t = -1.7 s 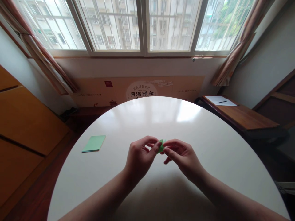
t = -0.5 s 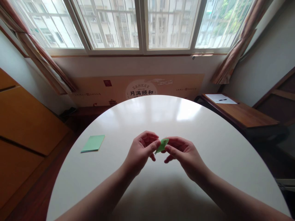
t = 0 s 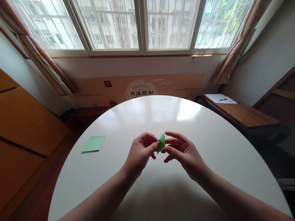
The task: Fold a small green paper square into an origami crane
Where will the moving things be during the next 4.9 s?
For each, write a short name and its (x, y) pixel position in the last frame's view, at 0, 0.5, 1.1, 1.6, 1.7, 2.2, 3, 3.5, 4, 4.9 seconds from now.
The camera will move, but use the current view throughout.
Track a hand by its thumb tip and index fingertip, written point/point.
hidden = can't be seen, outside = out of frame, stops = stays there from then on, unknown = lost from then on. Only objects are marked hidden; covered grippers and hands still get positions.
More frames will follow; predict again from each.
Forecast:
folded green origami paper: (161, 143) (165, 143) (166, 146) (165, 146) (165, 145) (166, 144) (163, 148) (166, 148) (165, 147) (164, 146)
left hand: (164, 144)/(158, 144) (165, 146)/(160, 142) (158, 150)/(165, 149) (165, 150)/(167, 144) (163, 150)/(166, 143) (163, 147)/(162, 137) (157, 145)/(164, 145) (162, 147)/(164, 145) (163, 144)/(163, 145) (161, 145)/(163, 143)
right hand: (166, 149)/(164, 135) (163, 149)/(163, 136) (168, 154)/(163, 135) (170, 150)/(168, 141) (169, 150)/(169, 144) (169, 148)/(168, 142) (169, 153)/(165, 149) (173, 153)/(169, 150) (172, 154)/(168, 152) (171, 151)/(164, 145)

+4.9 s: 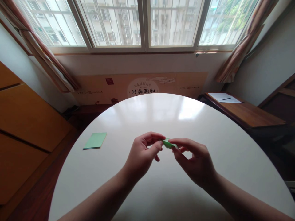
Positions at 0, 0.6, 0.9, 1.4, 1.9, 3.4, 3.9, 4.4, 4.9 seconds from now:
left hand: (164, 143)/(166, 141) (160, 139)/(164, 139) (166, 141)/(167, 142) (163, 138)/(164, 140) (168, 140)/(169, 143) (167, 143)/(167, 143) (168, 145)/(168, 144) (170, 143)/(168, 141) (173, 147)/(171, 151)
right hand: (174, 150)/(168, 143) (172, 152)/(166, 148) (172, 151)/(166, 147) (171, 152)/(167, 148) (171, 152)/(167, 149) (170, 145)/(167, 150) (171, 145)/(167, 149) (170, 145)/(169, 151) (173, 142)/(170, 148)

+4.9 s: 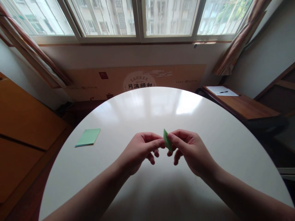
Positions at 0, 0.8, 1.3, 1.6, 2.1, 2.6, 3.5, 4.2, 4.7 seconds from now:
left hand: (168, 141)/(166, 145) (162, 136)/(162, 138) (166, 142)/(165, 134) (164, 141)/(163, 139) (162, 141)/(162, 143) (161, 142)/(164, 144) (154, 132)/(156, 136) (159, 142)/(161, 145) (159, 146)/(160, 150)
right hand: (167, 136)/(164, 142) (166, 136)/(162, 142) (164, 139)/(161, 143) (163, 141)/(160, 144) (162, 141)/(160, 146) (164, 140)/(164, 148) (162, 141)/(160, 148) (162, 142)/(163, 152) (160, 146)/(162, 152)

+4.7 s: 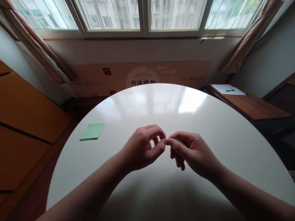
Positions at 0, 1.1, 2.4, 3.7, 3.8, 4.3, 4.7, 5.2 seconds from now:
folded green origami paper: (177, 141) (174, 142) (169, 137) (168, 140) (168, 141) (168, 144) (169, 147) (167, 147)
left hand: (164, 142)/(164, 146) (159, 136)/(159, 144) (168, 135)/(169, 147) (171, 139)/(168, 147) (170, 140)/(166, 149) (169, 144)/(164, 153) (169, 140)/(167, 143) (168, 141)/(167, 144)
right hand: (166, 142)/(167, 149) (166, 140)/(168, 151) (171, 133)/(167, 141) (170, 137)/(167, 145) (169, 137)/(167, 145) (168, 139)/(169, 146) (168, 141)/(171, 149) (166, 145)/(170, 150)

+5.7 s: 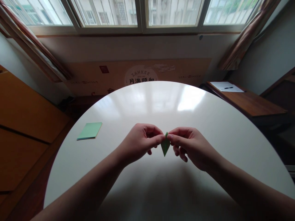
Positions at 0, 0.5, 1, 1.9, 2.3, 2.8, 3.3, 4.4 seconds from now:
folded green origami paper: (165, 144) (166, 147) (167, 148) (168, 149) (168, 150) (168, 150) (170, 145) (169, 143)
left hand: (166, 138)/(165, 141) (166, 139)/(165, 142) (168, 140)/(166, 142) (168, 141)/(166, 143) (167, 141)/(165, 145) (167, 143)/(167, 146) (170, 141)/(170, 146) (167, 139)/(165, 146)
right hand: (166, 139)/(166, 141) (166, 139)/(168, 146) (166, 140)/(168, 143) (166, 140)/(167, 144) (166, 140)/(166, 144) (167, 142)/(166, 145) (169, 134)/(169, 138) (170, 132)/(170, 137)

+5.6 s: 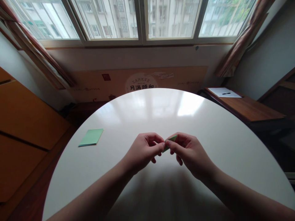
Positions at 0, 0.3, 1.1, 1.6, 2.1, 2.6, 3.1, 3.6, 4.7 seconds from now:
folded green origami paper: (169, 142) (171, 141) (172, 138) (169, 134) (161, 140) (163, 140) (165, 144) (167, 143) (168, 146)
left hand: (171, 146)/(166, 148) (172, 147)/(166, 151) (171, 147)/(169, 151) (170, 144)/(167, 151) (162, 132)/(160, 141) (164, 137)/(164, 142) (164, 137)/(161, 146) (165, 141)/(163, 146) (164, 150)/(163, 151)
right hand: (166, 141)/(165, 147) (167, 140)/(167, 146) (168, 137)/(168, 142) (167, 138)/(168, 143) (162, 146)/(162, 155) (164, 141)/(164, 145) (163, 144)/(165, 151) (165, 142)/(168, 149) (171, 149)/(171, 152)

